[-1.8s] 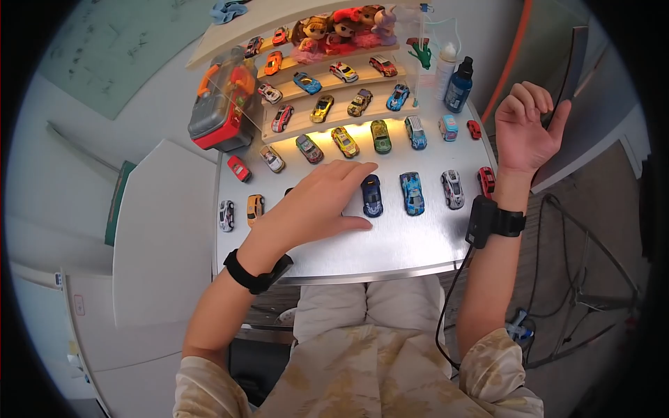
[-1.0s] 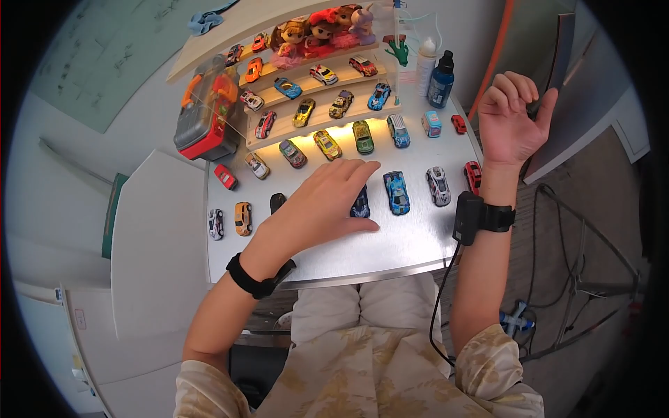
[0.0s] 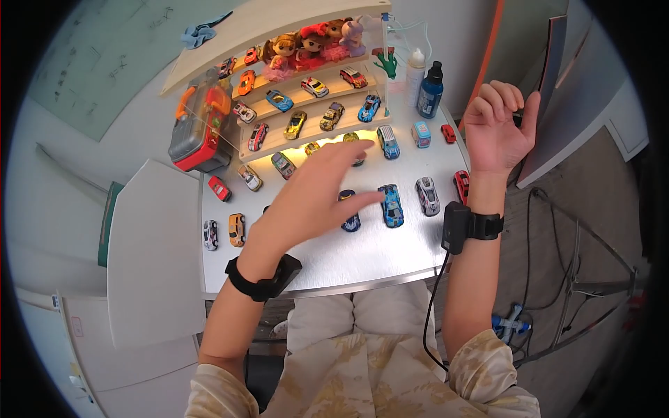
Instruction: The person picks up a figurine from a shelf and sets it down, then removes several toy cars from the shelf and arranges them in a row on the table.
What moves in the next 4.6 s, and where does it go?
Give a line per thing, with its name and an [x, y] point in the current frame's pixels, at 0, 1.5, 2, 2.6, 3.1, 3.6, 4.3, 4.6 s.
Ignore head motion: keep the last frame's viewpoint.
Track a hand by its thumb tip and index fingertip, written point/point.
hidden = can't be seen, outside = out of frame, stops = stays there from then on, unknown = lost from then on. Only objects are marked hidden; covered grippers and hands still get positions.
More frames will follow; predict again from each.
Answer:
left hand: [374, 196]/[369, 144] [190, 135]/[196, 124] [189, 137]/[197, 133] [190, 138]/[197, 139] unknown
right hand: [538, 97]/[523, 111] [426, 55]/[408, 47] [434, 54]/[420, 51] [435, 51]/[423, 76] [425, 54]/[410, 83] stops

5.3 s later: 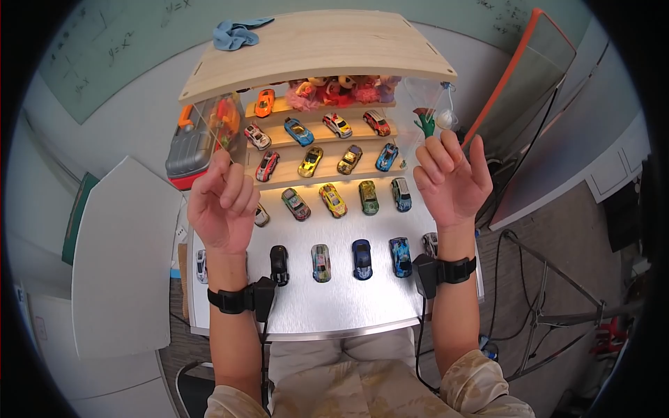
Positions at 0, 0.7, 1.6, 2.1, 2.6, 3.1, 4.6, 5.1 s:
white, yellow and red toy car: [338, 125] [338, 125] [338, 125] [338, 125] [338, 125] [338, 125] [372, 135] [397, 166]

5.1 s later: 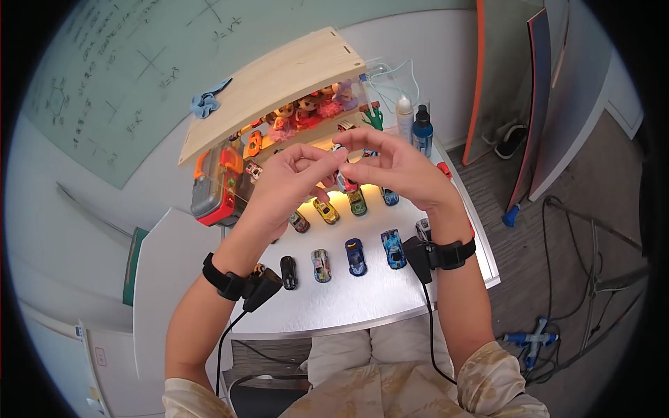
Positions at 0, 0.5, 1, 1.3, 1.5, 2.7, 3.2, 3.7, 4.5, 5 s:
white, yellow and red toy car: [342, 167] [350, 154] [342, 155] [304, 150] [312, 155] [320, 147] stops
left hand: [335, 150]/[333, 164] [330, 163]/[326, 159] [343, 158]/[335, 152] [317, 161]/[296, 138] [324, 167]/[306, 145] [332, 156]/[318, 138] [315, 141]/[298, 127] [189, 196]/[200, 187] [176, 214]/[187, 218] [161, 228]/[172, 232]
right hand: [348, 169]/[335, 143] [351, 171]/[340, 128] [343, 181]/[332, 143] [382, 145]/[376, 103] [398, 133]/[390, 99] unknown

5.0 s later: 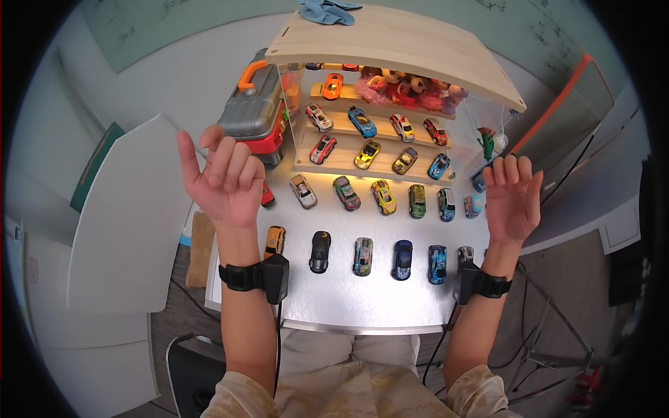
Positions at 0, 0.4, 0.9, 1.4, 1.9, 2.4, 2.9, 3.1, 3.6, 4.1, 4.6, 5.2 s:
left hand: [181, 134]/[203, 148] [152, 148]/[168, 157] [129, 169]/[137, 172] [124, 174]/[137, 174] [126, 175]/[136, 172] [123, 175]/[139, 173] [125, 174]/[139, 171] [124, 174]/[140, 172] [126, 174]/[140, 173] [127, 172]/[145, 171] stops
right hand: [538, 173]/[524, 184] [375, 171]/[367, 158] [329, 158]/[316, 146] [325, 159]/[314, 152] [322, 156]/[311, 145] [377, 161]/[364, 148] [366, 163]/[355, 152] [360, 165]/[352, 153] [412, 149]/[401, 137] [411, 171]/[399, 158] [409, 167]/[395, 155] [447, 175]/[436, 163]

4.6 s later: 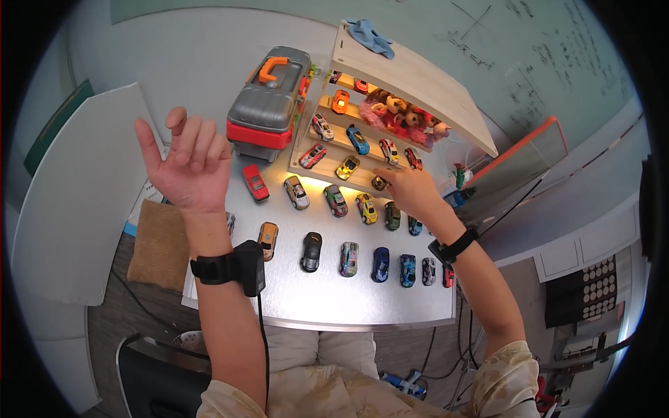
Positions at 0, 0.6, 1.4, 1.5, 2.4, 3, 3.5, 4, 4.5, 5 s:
white and black toy car: hidden hidden [230, 226] [230, 226] [230, 226] [230, 226] [230, 226] [225, 229] [225, 207] [228, 209]
left hand: [137, 122]/[169, 125] [141, 119]/[172, 128] [172, 111]/[204, 124] [186, 111]/[214, 125] [220, 116]/[247, 134] [173, 116]/[212, 133] [199, 200]/[199, 205] [234, 241]/[216, 223] [236, 214]/[221, 204] [237, 208]/[213, 202]
right hand: [393, 185]/[382, 173] [421, 197]/[413, 185] [473, 284]/[464, 287] [468, 291]/[457, 297] [449, 297]/[440, 312] stops

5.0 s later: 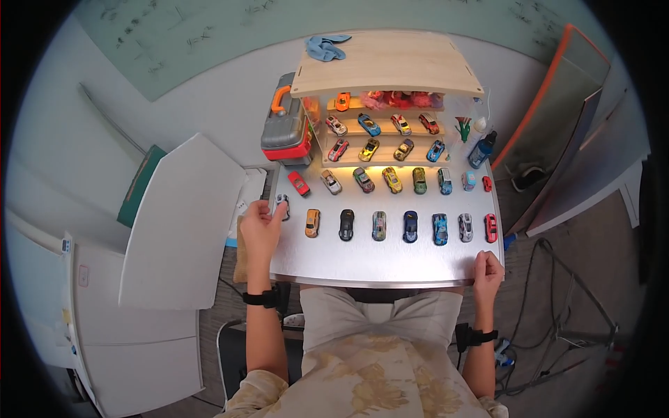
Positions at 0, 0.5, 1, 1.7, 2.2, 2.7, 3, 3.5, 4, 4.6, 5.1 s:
white and black toy car: [282, 207] [282, 207] [282, 207] [282, 207] [282, 207] [282, 207] [282, 207] [282, 210] [303, 221] [346, 225] [345, 225]
orange-yellow toy car: [313, 223] [313, 223] [313, 223] [313, 223] [313, 223] [313, 223] [313, 223] [313, 223] [317, 223] [358, 226] [359, 226]
black toy car: [346, 225] [346, 225] [346, 225] [346, 225] [346, 225] [346, 225] [346, 225] [346, 225] [346, 225] [373, 226] [373, 227]
light blue patterned toy car: [440, 229] [440, 229] [440, 229] [440, 229] [440, 229] [440, 229] [440, 229] [440, 229] [440, 229] [414, 228] [415, 229]
silver toy car: [465, 227] [465, 227] [465, 227] [465, 227] [465, 227] [465, 227] [465, 227] [465, 227] [455, 228] [428, 228] [429, 227]
red toy car with black windows: [490, 228] [490, 228] [489, 211] [486, 209] [486, 209] [486, 209] [486, 209] [487, 208] [469, 224] [442, 227] [443, 227]
left hand: [282, 205]/[267, 205] [238, 232]/[254, 254] [243, 231]/[261, 252] [255, 225]/[271, 250] [259, 224]/[275, 248] [286, 224]/[288, 218] [286, 219]/[283, 190] [286, 229]/[285, 200] [309, 243]/[310, 210] [350, 247]/[353, 209] [345, 229]/[331, 193]
right hand: [479, 252]/[477, 267] [499, 238]/[503, 235] [486, 213]/[495, 207] [498, 237]/[492, 250] [497, 238]/[491, 250] [497, 236]/[492, 250] [494, 236]/[491, 243] [483, 215]/[492, 200] [466, 235]/[473, 215] [434, 246]/[446, 215] [429, 240]/[446, 204]

